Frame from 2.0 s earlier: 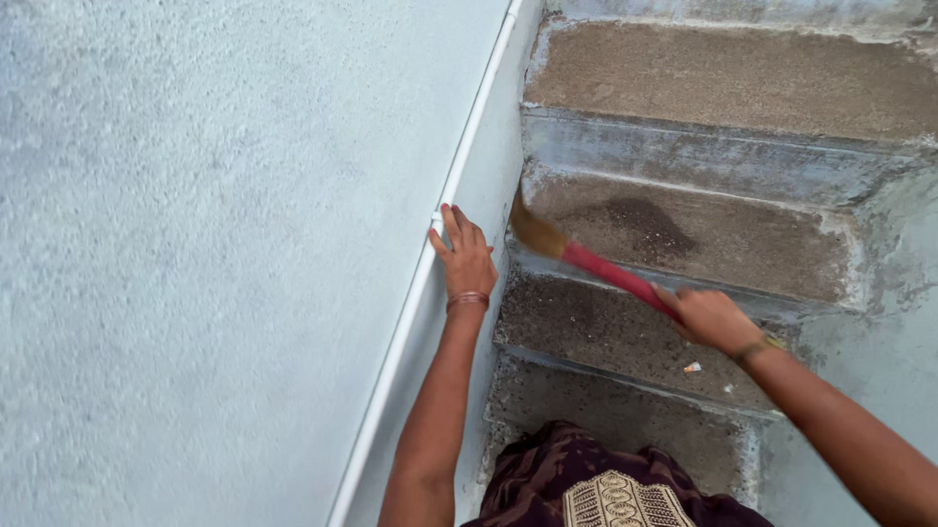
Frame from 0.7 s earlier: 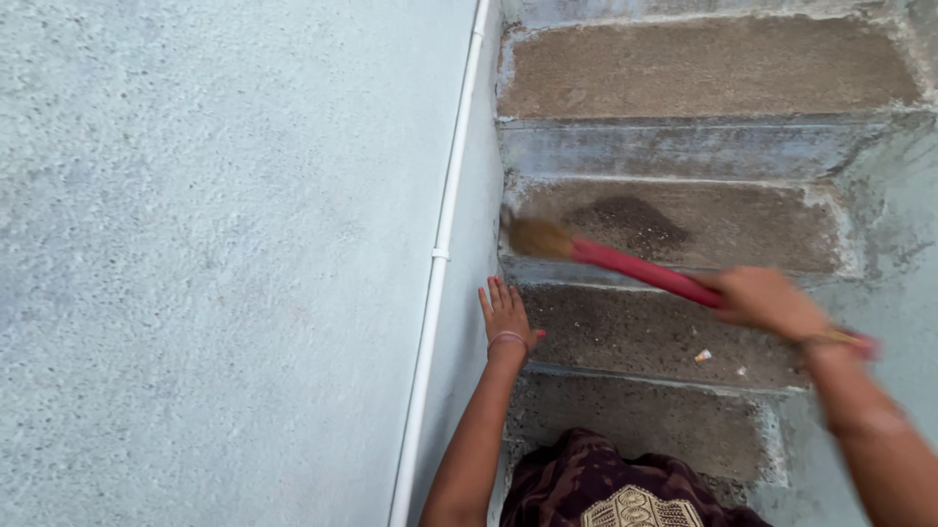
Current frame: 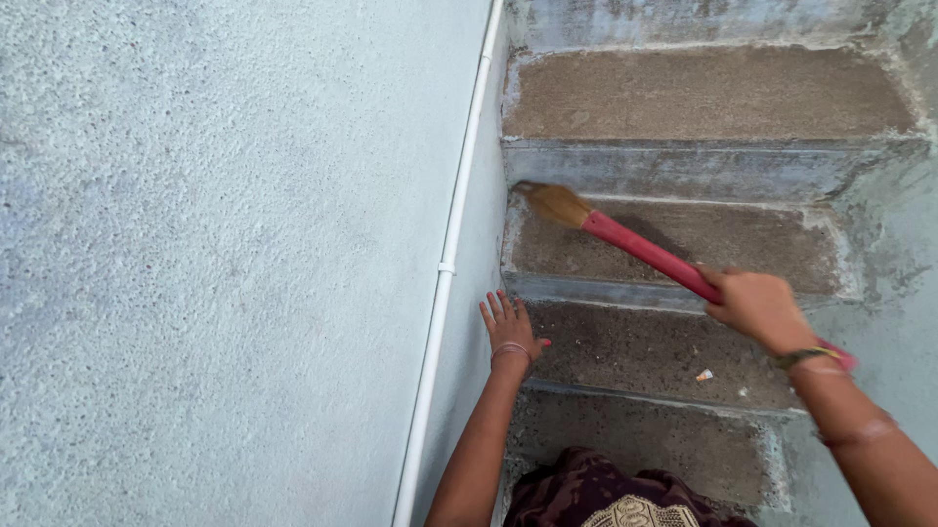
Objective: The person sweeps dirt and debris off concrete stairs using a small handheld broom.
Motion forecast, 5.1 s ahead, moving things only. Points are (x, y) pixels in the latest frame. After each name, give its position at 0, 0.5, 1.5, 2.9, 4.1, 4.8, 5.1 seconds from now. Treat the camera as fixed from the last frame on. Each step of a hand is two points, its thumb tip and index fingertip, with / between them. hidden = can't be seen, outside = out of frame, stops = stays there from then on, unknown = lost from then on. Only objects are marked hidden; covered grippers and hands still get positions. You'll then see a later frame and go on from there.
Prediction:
small grass broom with pink handle: (660, 259) (680, 323) (625, 354) (690, 374) (773, 368) (778, 372) (794, 368)
left hand: (549, 342)/(515, 298) (548, 343)/(513, 300) (554, 349)/(518, 305) (570, 348)/(540, 299) (575, 351)/(543, 302) (586, 354)/(558, 303) (592, 355)/(565, 303)
right hand: (715, 307)/(701, 267) (739, 358)/(708, 317) (660, 415)/(662, 369) (717, 470)/(735, 428) (775, 438)/(807, 409) (755, 408)/(789, 379) (769, 414)/(807, 389)

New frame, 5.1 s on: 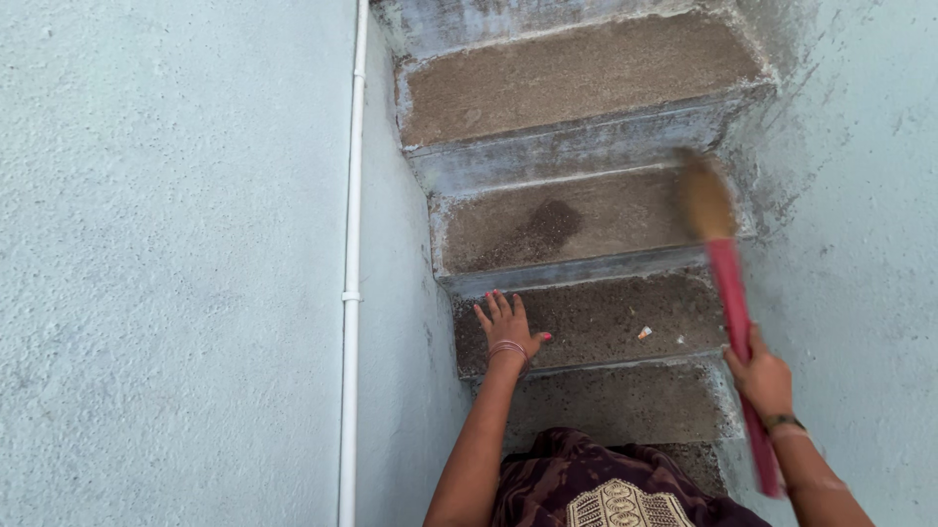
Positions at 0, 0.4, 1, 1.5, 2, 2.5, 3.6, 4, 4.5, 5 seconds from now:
small grass broom with pink handle: (731, 300) (732, 296) (661, 298) (613, 319) (614, 324) (628, 332) (648, 306) (608, 285) (542, 241) (593, 247)
left hand: (548, 337)/(512, 295) (551, 337)/(515, 293) (546, 341)/(508, 300) (542, 346)/(504, 304) (539, 347)/(501, 307) (541, 345)/(500, 305) (555, 338)/(514, 298) (537, 346)/(492, 313) (526, 353)/(477, 326) (518, 345)/(467, 325)
right hand: (720, 349)/(748, 317) (711, 336)/(745, 307) (670, 351)/(687, 310) (642, 380)/(648, 339) (653, 386)/(653, 342) (670, 405)/(671, 358) (649, 350)/(661, 337) (630, 329)/(627, 289) (580, 272)/(564, 240) (654, 262)/(614, 236)

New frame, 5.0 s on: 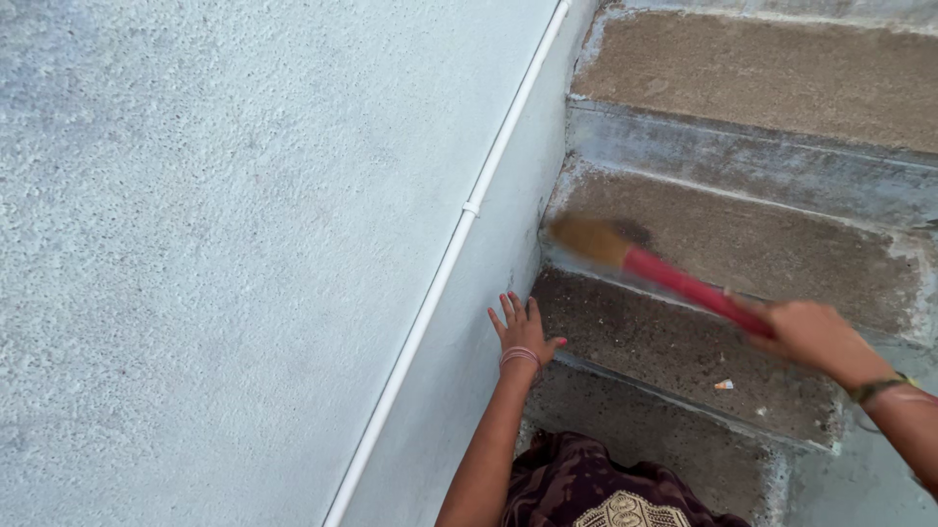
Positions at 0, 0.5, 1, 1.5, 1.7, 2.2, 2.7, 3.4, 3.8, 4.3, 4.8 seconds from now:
small grass broom with pink handle: (695, 291) (700, 269) (688, 287) (695, 286) (701, 342) (718, 303) (751, 308) (749, 361) (820, 403) (713, 405) (659, 358)
left hand: (564, 341)/(527, 297) (565, 340)/(529, 294) (568, 339)/(533, 293) (565, 344)/(531, 297) (559, 347)/(525, 300) (565, 347)/(532, 298) (580, 346)/(552, 295) (594, 351)/(568, 297) (592, 352)/(566, 296) (600, 338)/(576, 282) (611, 335)/(593, 274)
right hand: (751, 340)/(724, 293) (735, 300)/(718, 262) (706, 309)/(685, 276) (724, 321)/(714, 287) (734, 370)/(717, 331) (750, 344)/(752, 324) (775, 362)/(777, 326) (772, 417)/(779, 402) (802, 465)/(844, 440) (730, 496)/(750, 470) (663, 418)/(681, 387)

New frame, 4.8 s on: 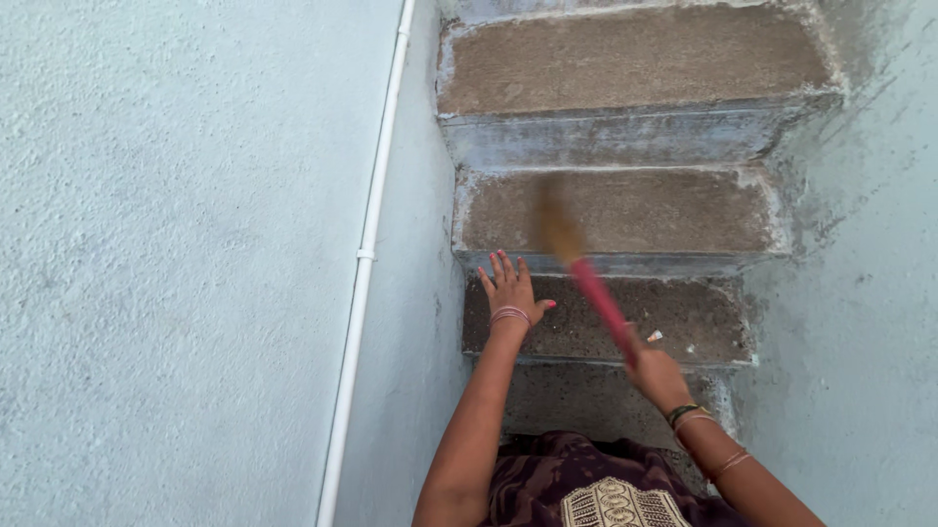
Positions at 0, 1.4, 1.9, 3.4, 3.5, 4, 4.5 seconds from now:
small grass broom with pink handle: (604, 306) (578, 280) (548, 223) (709, 257) (641, 272) (508, 350) (525, 385)
left hand: (553, 304)/(515, 256) (511, 325)/(467, 290) (475, 310)/(436, 276) (412, 312)/(394, 292) (412, 312)/(395, 294) (422, 313)/(416, 299) (418, 312)/(415, 302)
right hand: (629, 358)/(633, 324) (613, 305)/(589, 271) (588, 250)/(569, 221) (680, 303)/(709, 285) (632, 311)/(645, 305) (511, 388)/(522, 342) (527, 433)/(547, 389)

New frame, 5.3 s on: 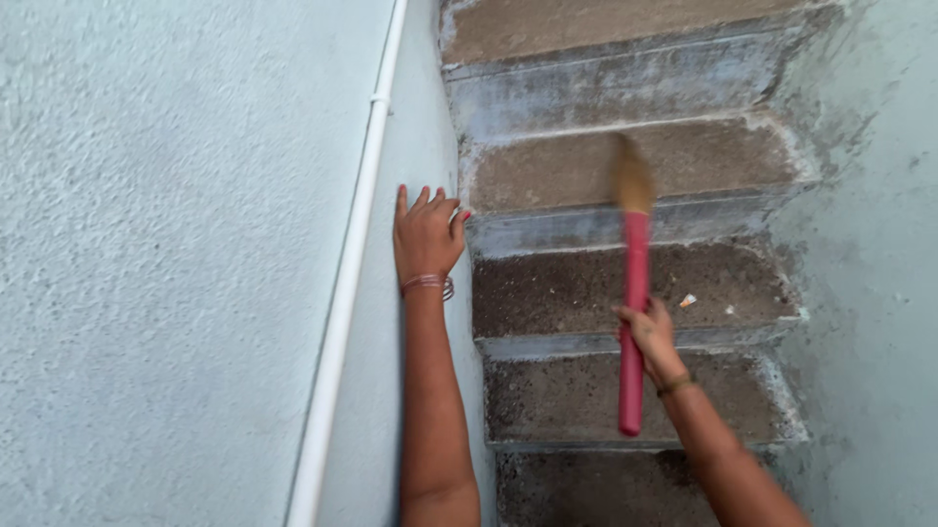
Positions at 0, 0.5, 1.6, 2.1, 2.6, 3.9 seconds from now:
small grass broom with pink handle: (636, 278) (545, 267) (620, 249) (687, 228) (695, 204) (621, 362)
left hand: (463, 211)/(455, 203) (538, 264)/(523, 244) (563, 304)/(542, 282) (583, 309)/(563, 286) (593, 315)/(571, 290) (540, 337)/(497, 313)
right hand: (613, 311)/(626, 298) (554, 301)/(557, 261) (615, 281)/(626, 251) (668, 258)/(683, 247) (668, 224)/(682, 216) (629, 390)/(628, 356)

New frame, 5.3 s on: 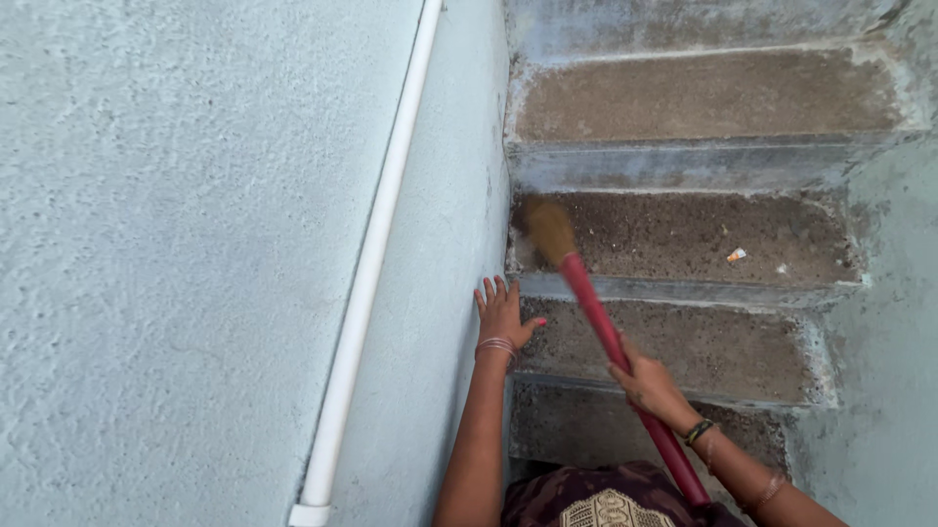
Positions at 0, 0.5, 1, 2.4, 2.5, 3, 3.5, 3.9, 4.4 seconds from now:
small grass broom with pink handle: (607, 335) (593, 358) (601, 342) (606, 372) (616, 373) (627, 380) (668, 369) (589, 330) (561, 329)
right hand: (611, 367)/(623, 331) (593, 377)/(597, 348) (600, 370)/(615, 334) (614, 403)/(621, 368) (627, 408)/(633, 371) (643, 426)/(649, 382) (671, 426)/(694, 388) (589, 358)/(603, 327) (554, 349)/(571, 320)

